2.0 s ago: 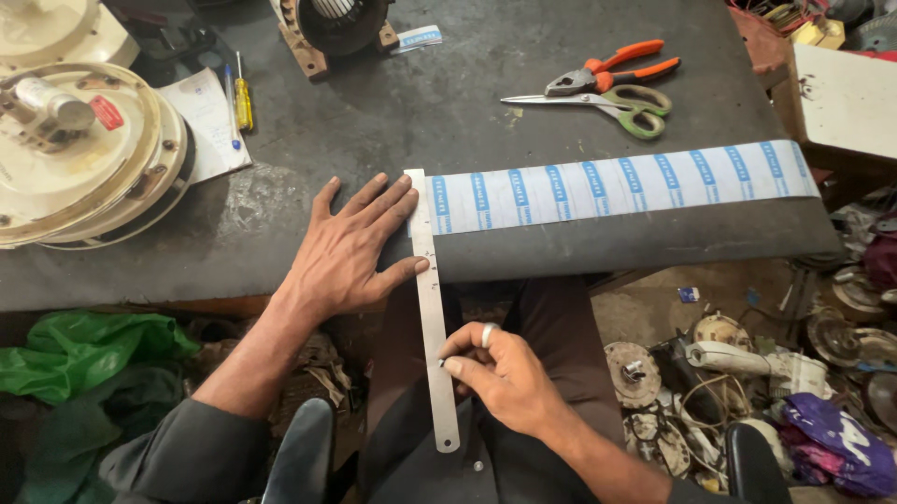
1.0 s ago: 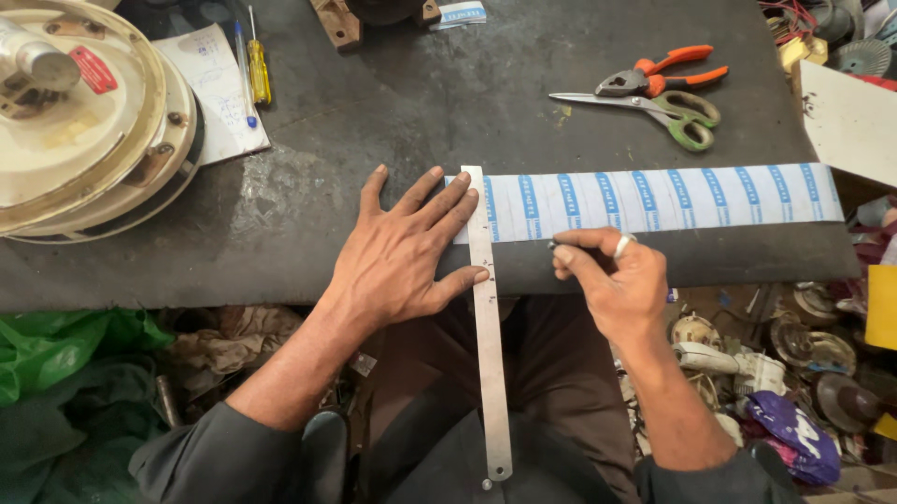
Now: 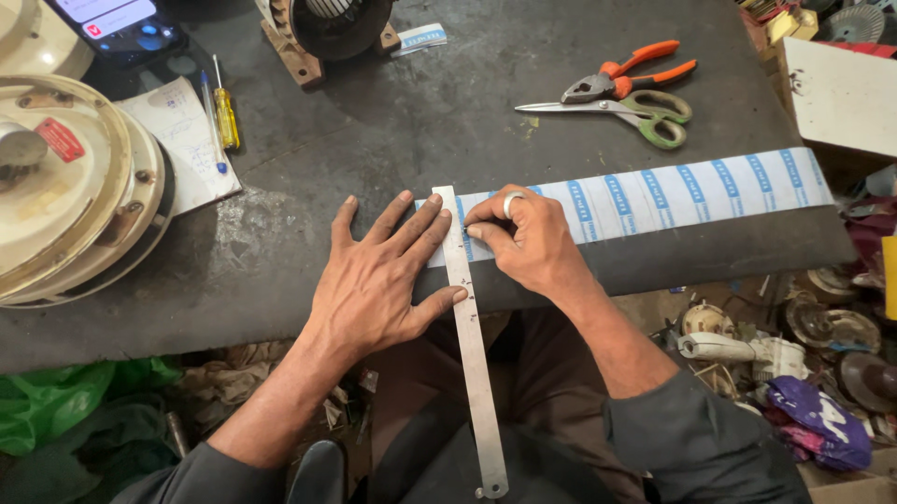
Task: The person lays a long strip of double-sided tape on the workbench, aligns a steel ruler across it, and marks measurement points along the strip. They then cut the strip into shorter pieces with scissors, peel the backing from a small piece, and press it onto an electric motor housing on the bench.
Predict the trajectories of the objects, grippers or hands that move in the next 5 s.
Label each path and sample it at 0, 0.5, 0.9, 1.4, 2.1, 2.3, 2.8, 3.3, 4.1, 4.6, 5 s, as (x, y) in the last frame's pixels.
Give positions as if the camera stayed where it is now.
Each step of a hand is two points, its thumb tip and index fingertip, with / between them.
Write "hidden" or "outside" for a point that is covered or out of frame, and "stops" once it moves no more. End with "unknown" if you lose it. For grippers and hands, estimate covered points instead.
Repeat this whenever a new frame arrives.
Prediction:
steel ruler: (471, 342) (473, 335) (475, 334) (484, 351) (451, 367) (445, 360) (439, 371) (445, 381) (461, 363) (457, 357) (455, 350)
small dark pencil stub: (468, 228) hidden hidden hidden (449, 407) (454, 410) (473, 409) (488, 390) (494, 343) (455, 232) (450, 237)
left hand: (465, 293)/(442, 210) (464, 293)/(442, 212) (464, 295)/(443, 212) (463, 297)/(440, 214) (437, 310)/(414, 225) (438, 308)/(412, 221) (438, 307)/(408, 223) (442, 304)/(411, 223) (448, 296)/(422, 212) stops
right hand: (480, 226)/(472, 220) (464, 199)/(460, 200) (465, 202)/(466, 200) (498, 328)/(498, 319) (456, 409)/(450, 405) (461, 410)/(457, 407) (480, 411)/(472, 407) (497, 393)/(489, 387) (502, 347)/(495, 338) (466, 229)/(461, 222) (466, 234)/(456, 228)

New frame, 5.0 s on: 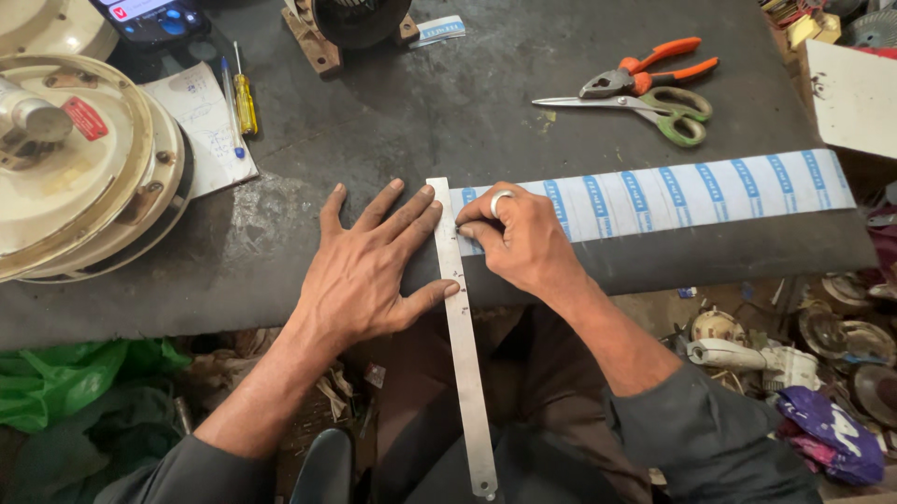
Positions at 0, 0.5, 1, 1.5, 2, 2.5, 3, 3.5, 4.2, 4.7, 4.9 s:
steel ruler: (461, 337) (460, 330) (462, 334) (560, 213) outside (570, 1) stops
long white and blue tape strip: (648, 199) (648, 199) (648, 199) (648, 199) (648, 199) (648, 199) (648, 199) (617, 215) (602, 217) (543, 202) (502, 208)
green-handled scissors: (636, 105) (636, 105) (636, 105) (636, 105) (636, 105) (636, 105) (636, 105) (636, 105) (662, 117) (643, 67) (688, 71)
orange-handled pliers: (636, 76) (636, 76) (636, 76) (636, 76) (636, 76) (636, 76) (636, 76) (636, 76) (636, 76) (646, 75) (686, 82)
small dark pencil stub: (458, 228) (462, 244) (466, 259) (510, 176) (550, 103) (585, 37) stops
left hand: (455, 288)/(432, 203) (455, 289)/(434, 204) (461, 289)/(437, 203) (488, 263)/(450, 181) (508, 259)/(485, 183) (512, 253)/(494, 167) (500, 310)/(497, 221) (449, 286)/(485, 258) (379, 311)/(414, 264) (330, 314)/(336, 270) (300, 333)/(304, 295)
right hand: (475, 226)/(465, 219) (458, 214)/(454, 209) (485, 271)/(484, 264) (566, 250)/(561, 241) (567, 36)/(559, 32) (664, 81)/(648, 37) (713, 109)/(698, 62) (727, 110)/(707, 50) (718, 124)/(708, 107) (700, 80)/(698, 44) (758, 85)/(744, 59)

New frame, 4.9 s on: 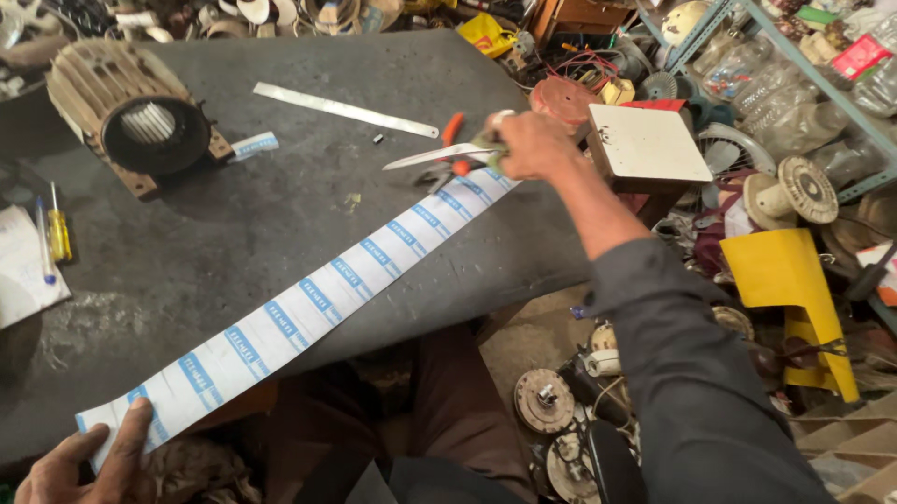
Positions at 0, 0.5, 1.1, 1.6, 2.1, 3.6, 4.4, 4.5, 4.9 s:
long white and blue tape strip: (346, 281) (366, 271) (341, 290) (343, 282) (341, 287) (361, 276) (366, 277) (364, 277) (358, 280)
green-handled scissors: (462, 150) (509, 268) (364, 455) (279, 461) (279, 462) (274, 443) (333, 449) (312, 449) (297, 454)
orange-handled pliers: (454, 160) (472, 175) stops
bunch of short white and blue tape pieces: hidden hidden hidden hidden hidden (164, 442) (146, 460) (141, 460) (138, 460)
left hand: (144, 448)/(142, 407) (126, 493)/(94, 444) (141, 450)/(132, 426) (151, 433)/(133, 411) (161, 439)/(144, 416) (148, 433)/(146, 425) (184, 432)/(189, 423) (181, 430)/(182, 418) (180, 427)/(178, 412)
right hand: (500, 155)/(486, 139) (507, 329)/(511, 307) outside/(370, 503) outside outside outside/(280, 502) outside/(342, 497) outside/(320, 503) outside

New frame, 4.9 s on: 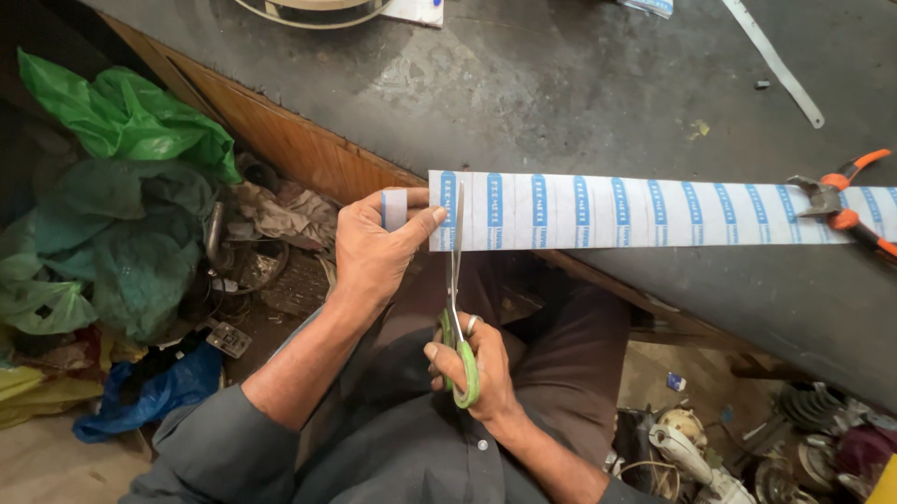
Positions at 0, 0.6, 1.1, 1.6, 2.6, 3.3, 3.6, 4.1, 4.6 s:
long white and blue tape strip: (670, 213) (675, 212) (688, 209) (690, 212) (700, 210) (691, 211) (690, 210) (702, 209) (720, 210)
green-handled scissors: (454, 302) (450, 297) (446, 294) (443, 277) (475, 305) (468, 296) (466, 295) (465, 291) (471, 283)
left hand: (441, 211)/(439, 197) (439, 211)/(438, 198) (436, 209)/(435, 194) (415, 203)/(416, 201) (454, 212)/(455, 215) (458, 217)/(457, 215) (456, 218)/(456, 216) (457, 215)/(458, 216) (439, 219)/(438, 222)
right hand: (431, 347)/(438, 348) (428, 343)/(436, 346) (424, 335)/(434, 342) (426, 320)/(436, 327) (457, 355)/(466, 353) (445, 343)/(452, 344) (445, 341)/(455, 346) (443, 329)/(455, 340) (449, 329)/(464, 340)

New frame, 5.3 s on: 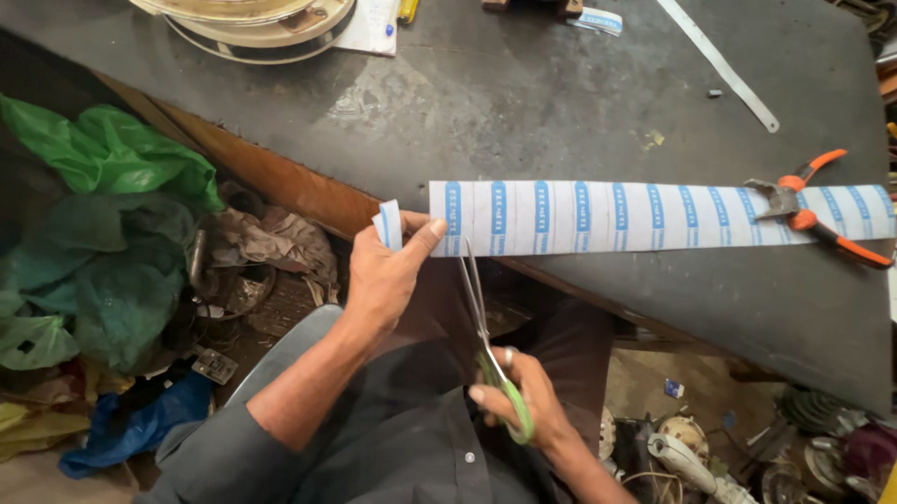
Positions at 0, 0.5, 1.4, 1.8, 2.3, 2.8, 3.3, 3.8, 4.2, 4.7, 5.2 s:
long white and blue tape strip: (664, 216) (665, 216) (670, 215) (669, 216) (677, 216) (679, 217) (682, 214) (679, 213) (676, 215) (680, 216) (684, 217)
green-handled scissors: (485, 339) (451, 306) (448, 303) (448, 287) (465, 359) (509, 359) (464, 300) (466, 300) (465, 301) (462, 272) (530, 334)
bunch of short white and blue tape pieces: (388, 225) (383, 221) (385, 220) (382, 222) (365, 230) (414, 236) (402, 218) (404, 219) (402, 220) (399, 220) (386, 229)
left hand: (439, 225)/(441, 228) (438, 223)/(438, 222) (438, 223)/(438, 222) (437, 225)/(437, 227) (398, 238)/(407, 241) (456, 233)/(455, 245) (455, 222)/(454, 209) (456, 222)/(453, 210) (455, 224)/(454, 211) (452, 225)/(452, 210) (411, 230)/(409, 230)
right hand: (473, 392)/(481, 384) (433, 353)/(436, 354) (431, 346)/(436, 352) (430, 333)/(438, 342) (469, 408)/(491, 406) (505, 411)/(510, 405) (447, 348)/(451, 347) (448, 348)/(452, 347) (446, 342)/(452, 348) (444, 315)/(448, 322) (507, 377)/(514, 370)

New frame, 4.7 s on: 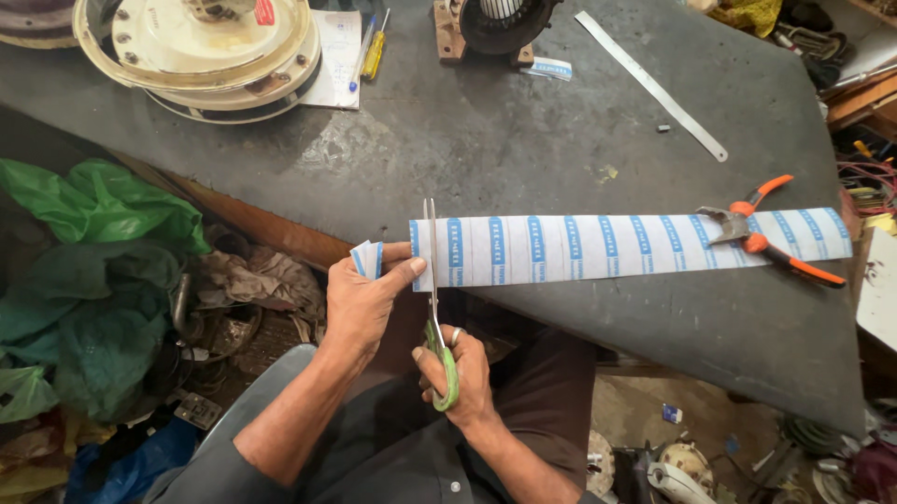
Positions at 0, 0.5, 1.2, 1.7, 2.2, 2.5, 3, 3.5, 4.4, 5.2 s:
long white and blue tape strip: (636, 245) (642, 246) (647, 238) (646, 241) (645, 242) (644, 242) (642, 240) (656, 243) stops
green-handled scissors: (435, 307) (504, 366) (474, 359) (451, 331) (454, 330) (453, 330) (451, 331) (451, 306) (493, 359) (466, 329)
bunch of short white and blue tape pieces: (367, 260) (355, 269) (390, 245) (385, 250) (387, 252) (387, 255) (386, 252) (384, 252) (401, 255) (403, 245)
left hand: (418, 263)/(419, 249) (379, 270)/(377, 269) (436, 244)/(437, 244) (436, 255)/(434, 243) (437, 255)/(437, 245) (438, 257)/(438, 246) (437, 257)/(436, 245) (426, 256)/(426, 256) (442, 251)/(442, 254) (455, 254)/(452, 243)
right hand: (417, 351)/(422, 358) (483, 411)/(490, 403) (459, 409)/(469, 407) (435, 379)/(438, 373) (434, 375)/(441, 376) (433, 376)/(441, 377) (432, 368)/(442, 378) (435, 351)/(446, 361) (493, 411)/(492, 411) (449, 376)/(454, 377)

